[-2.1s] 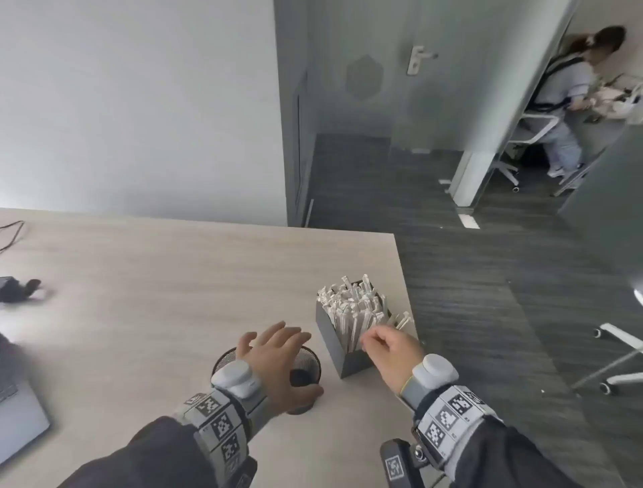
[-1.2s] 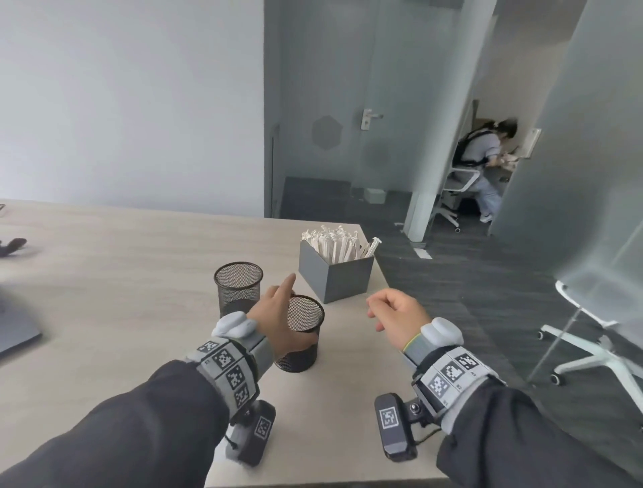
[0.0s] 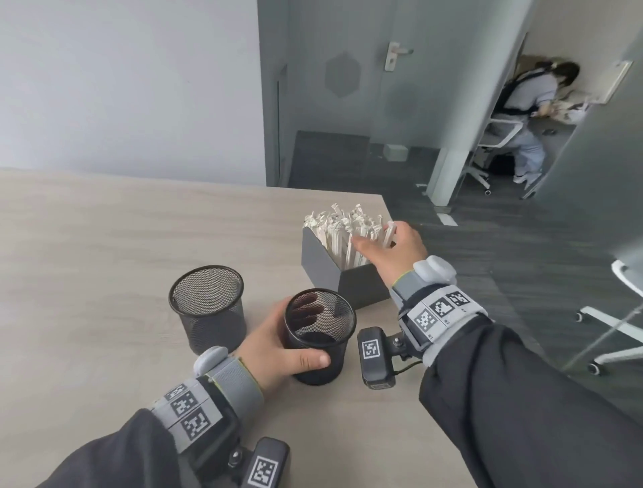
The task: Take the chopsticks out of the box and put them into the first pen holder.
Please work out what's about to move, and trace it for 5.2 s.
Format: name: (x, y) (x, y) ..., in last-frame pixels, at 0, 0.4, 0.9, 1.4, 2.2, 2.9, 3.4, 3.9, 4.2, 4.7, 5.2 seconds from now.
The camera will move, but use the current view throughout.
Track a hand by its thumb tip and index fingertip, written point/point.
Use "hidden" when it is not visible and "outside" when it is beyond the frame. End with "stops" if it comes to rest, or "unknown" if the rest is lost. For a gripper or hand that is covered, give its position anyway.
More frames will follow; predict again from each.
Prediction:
bundle of paper-wrapped chopsticks: hidden hidden hidden (371, 241) (353, 268) (320, 297) stops
bundle of paper-wrapped chopsticks: hidden hidden hidden hidden hidden hidden hidden hidden (358, 236) (375, 237) (411, 185)
left hand: (332, 361)/(312, 301) (334, 358)/(316, 299) (333, 357)/(318, 301) (332, 357)/(317, 302) (336, 361)/(321, 302) (323, 352)/(309, 297) (323, 345)/(306, 292) (328, 344)/(306, 288) (328, 344)/(306, 288) (326, 347)/(309, 293) (324, 348)/(309, 294)
right hand: (352, 236)/(381, 228) (339, 242)/(367, 223) (330, 238)/(351, 239) (368, 217)/(381, 228) (365, 218)/(373, 236) (354, 245)/(337, 244) (347, 232)/(378, 219) (347, 238)/(361, 238) (342, 234)/(360, 231) (367, 225)/(373, 232) (428, 131)/(422, 143)

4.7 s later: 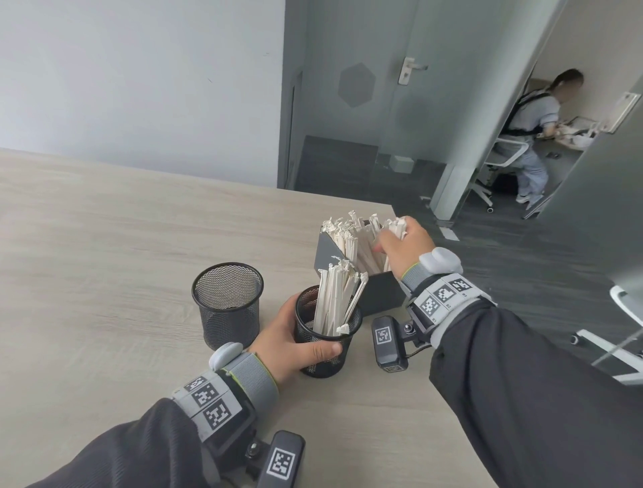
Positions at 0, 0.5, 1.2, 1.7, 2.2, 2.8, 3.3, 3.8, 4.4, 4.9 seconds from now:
bundle of paper-wrapped chopsticks: (390, 247) (434, 200) (339, 289) hidden hidden hidden hidden hidden hidden hidden
right hand: (384, 234)/(388, 241) (455, 150)/(448, 161) (331, 248)/(314, 259) (354, 274)/(327, 260) (338, 314)/(350, 301) (344, 279)/(349, 277) (340, 267)/(348, 273) (347, 255)/(337, 258) (334, 247)/(361, 239) (351, 241)/(364, 236)

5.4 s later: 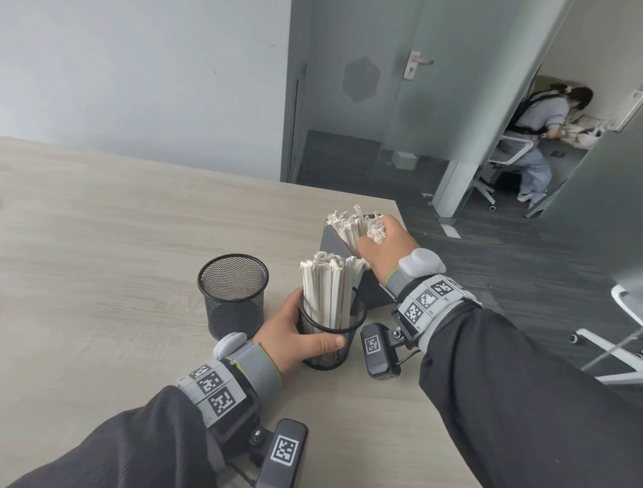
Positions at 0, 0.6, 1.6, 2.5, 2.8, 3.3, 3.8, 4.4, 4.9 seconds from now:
bundle of paper-wrapped chopsticks: (375, 241) (400, 228) (364, 278) hidden hidden hidden hidden hidden hidden
right hand: (361, 235)/(375, 232) (409, 195)/(402, 208) (373, 232)/(372, 239) (317, 281)/(309, 249) (318, 285)/(307, 253) (375, 224)/(369, 222) (344, 248)/(354, 244) (356, 249)/(363, 237) (353, 243)/(372, 255)

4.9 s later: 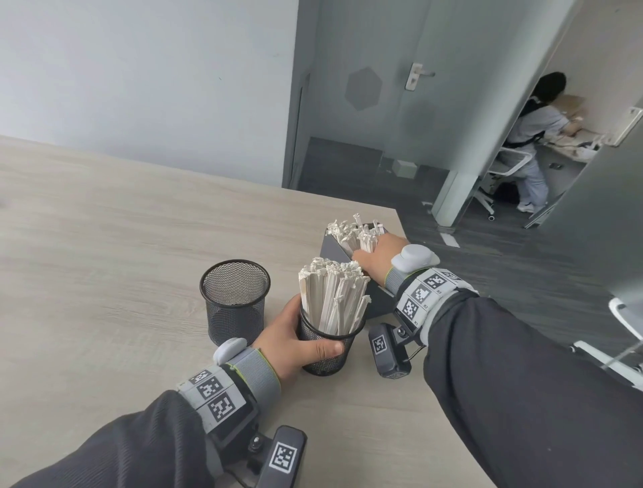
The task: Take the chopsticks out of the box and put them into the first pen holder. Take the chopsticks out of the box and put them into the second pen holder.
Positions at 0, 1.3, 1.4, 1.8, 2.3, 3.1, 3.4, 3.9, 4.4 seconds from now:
black mesh pen holder: (328, 338) (330, 337) (330, 337) (330, 338) (327, 339) (325, 343) (323, 342) (300, 297) (270, 255)
black mesh pen holder: (235, 303) (235, 303) (235, 303) (235, 303) (235, 303) (235, 303) (235, 303) (237, 305) (253, 306)
bundle of paper-wrapped chopsticks: (368, 248) (385, 276) (367, 286) (346, 293) hidden hidden hidden hidden hidden
left hand: (342, 351)/(328, 295) (343, 351)/(330, 293) (343, 350)/(329, 294) (343, 352)/(330, 295) (344, 351)/(332, 299) (302, 359)/(295, 316) (221, 306)/(218, 308) (237, 314)/(214, 268) (259, 322)/(248, 276)
right hand: (354, 252)/(373, 263) (383, 247)/(378, 267) (366, 258)/(367, 276) (336, 259)/(348, 239) (327, 285)/(316, 256) (351, 335)/(360, 341) (339, 341)/(341, 340) (311, 292)/(316, 295) (306, 259)/(301, 241)

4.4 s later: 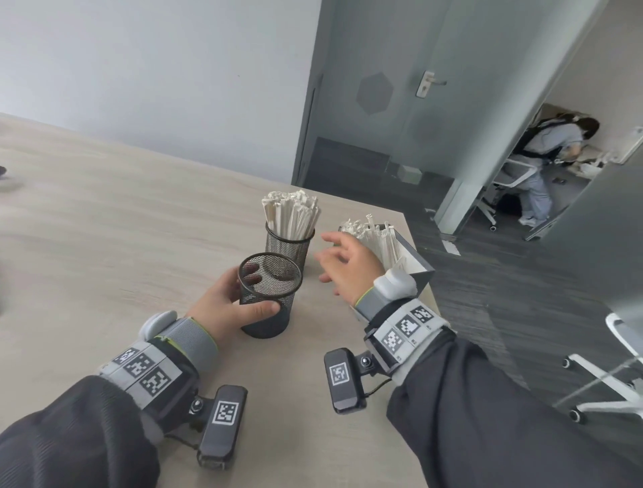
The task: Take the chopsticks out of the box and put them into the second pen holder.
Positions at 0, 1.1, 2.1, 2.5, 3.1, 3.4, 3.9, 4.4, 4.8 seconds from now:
black mesh pen holder: (268, 296) (306, 302) stops
bundle of paper-wrapped chopsticks: hidden hidden (409, 237) (422, 192) (333, 271) (329, 262) (317, 276) (312, 276) (311, 275)
left hand: (278, 310)/(264, 267) (315, 315)/(305, 275) (317, 312)/(305, 274) (315, 315)/(303, 276) stops
right hand: (322, 254)/(318, 236) (364, 259)/(381, 262) (401, 218)/(411, 233) (415, 174)/(409, 183) (318, 255)/(323, 270) (318, 243)/(334, 218) (314, 246)/(353, 190) (298, 255)/(311, 242) (293, 253)/(313, 236)

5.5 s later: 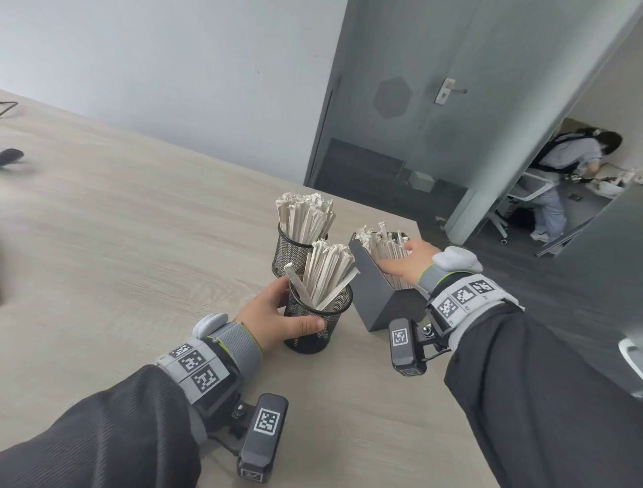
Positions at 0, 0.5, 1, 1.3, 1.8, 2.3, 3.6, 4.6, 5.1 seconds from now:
bundle of paper-wrapped chopsticks: hidden hidden (390, 257) (394, 253) (453, 218) (393, 254) (327, 283) hidden hidden
right hand: (378, 262)/(405, 249) (374, 263)/(389, 271) (376, 262)/(381, 264) (385, 249)/(394, 267) (441, 206)/(428, 211) (388, 233)/(378, 240) (318, 279)/(320, 240) (367, 265)/(387, 261) (378, 256)/(382, 272)

